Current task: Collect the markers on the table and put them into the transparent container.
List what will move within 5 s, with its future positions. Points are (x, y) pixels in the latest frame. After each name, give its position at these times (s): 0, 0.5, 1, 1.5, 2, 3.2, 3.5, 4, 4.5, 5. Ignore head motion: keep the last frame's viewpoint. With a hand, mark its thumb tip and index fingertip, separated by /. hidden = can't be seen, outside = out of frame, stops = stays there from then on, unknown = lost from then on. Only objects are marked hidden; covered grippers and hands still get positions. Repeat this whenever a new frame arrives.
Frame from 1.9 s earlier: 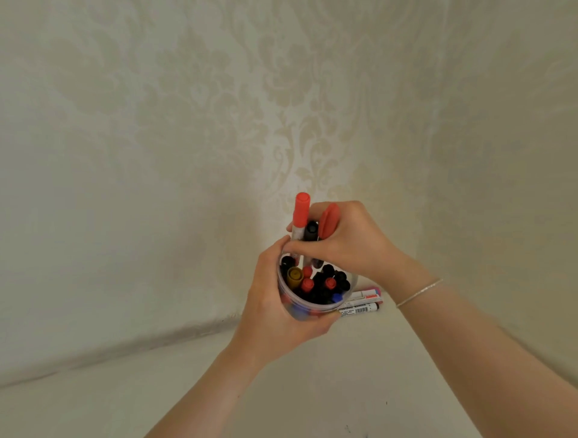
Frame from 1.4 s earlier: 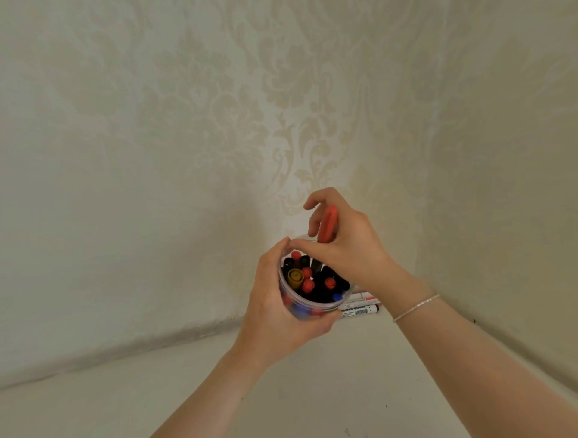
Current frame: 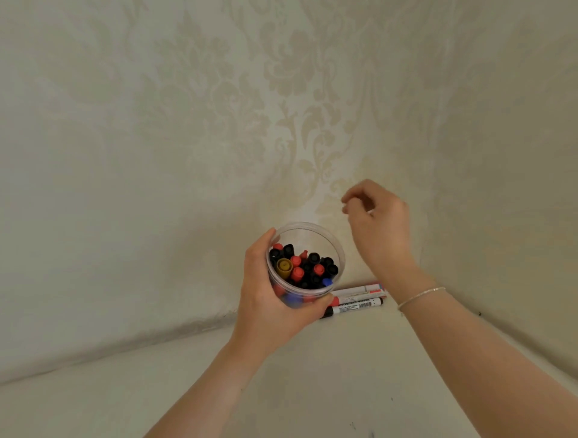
transparent plastic container: (305, 264) (299, 256) (300, 259) (309, 270) (323, 277) (308, 282) (307, 284) (312, 292) (306, 288) (308, 287)
bunch of red and black pens: (291, 252) (288, 245) (288, 249) (295, 257) (305, 261) hidden hidden hidden hidden hidden
bunch of red- and black-capped white markers: (354, 302) (339, 306) (356, 313) (372, 314) hidden (307, 232) (298, 227) (299, 227) (293, 226) (296, 218)
white marker with blue cap: (354, 291) (355, 301) (356, 307) (364, 259) (383, 137) (294, 229) (286, 230) (292, 234) (284, 238) (291, 234)
left hand: (333, 300)/(280, 230) (329, 291)/(274, 224) (325, 293)/(276, 228) (336, 306)/(285, 235) (344, 315)/(299, 240) (334, 314)/(285, 249) (331, 314)/(289, 244) (331, 329)/(294, 250) (328, 326)/(291, 249) (331, 330)/(294, 246)
right hand: (358, 203)/(341, 199) (349, 305)/(334, 289) (343, 310)/(333, 298) (346, 309)/(344, 296) (351, 155)/(364, 170) (291, 236)/(299, 238) (285, 239)/(294, 228) (290, 243)/(282, 232) (281, 250)/(283, 234) (287, 245)/(283, 228)

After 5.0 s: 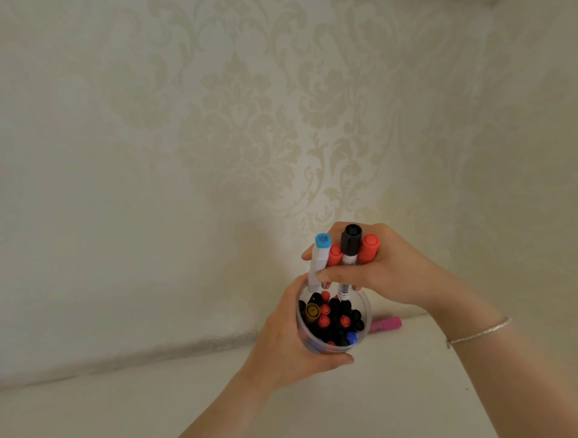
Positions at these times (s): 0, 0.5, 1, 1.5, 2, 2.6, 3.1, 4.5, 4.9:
transparent plastic container: (333, 316) (338, 322) (332, 306) (337, 306) (343, 300) stops
bunch of red- and black-capped white markers: (350, 260) (346, 271) (358, 266) (361, 249) (388, 253) (386, 248) (376, 256) (351, 257) (352, 264)
white marker with blue cap: (319, 262) (319, 275) (320, 280) (393, 366) (321, 361) stops
left hand: (354, 363)/(322, 274) (355, 362)/(330, 274) (354, 354)/(319, 263) (355, 352)/(326, 269) (363, 344)/(333, 265) (363, 346)/(336, 265) (365, 339)/(330, 260) stops
right hand: (318, 274)/(315, 257) (323, 290)/(312, 280) (327, 268)/(311, 257) (331, 243)/(322, 242) (362, 241)/(357, 237) (366, 222)/(362, 240) (362, 238)/(364, 248) (336, 254)/(337, 259) (343, 267)/(347, 261)

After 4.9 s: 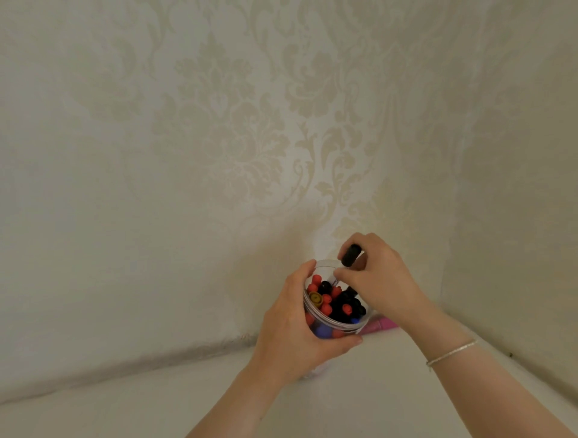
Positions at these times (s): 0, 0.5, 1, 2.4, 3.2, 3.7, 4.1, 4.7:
transparent plastic container: (337, 300) (334, 298) (335, 298) (324, 305) stops
bunch of red- and black-capped white markers: (347, 264) (337, 266) (333, 281) (321, 285) (322, 285) hidden hidden hidden
pink marker: (377, 325) (377, 325) (377, 325) (347, 231) (322, 268) (316, 269) (310, 279) (309, 284)
left hand: (365, 346)/(322, 262) (364, 341)/(321, 259) (365, 343)/(322, 259) (349, 359)/(308, 270) (351, 354)/(309, 268) (354, 355)/(313, 269) stops
right hand: (337, 267)/(341, 261) (334, 255)/(339, 249) (339, 271)/(325, 270) (350, 250)/(338, 228) (323, 263)/(322, 264) (316, 256)/(311, 259) (309, 267)/(309, 268) (328, 271)/(310, 271)

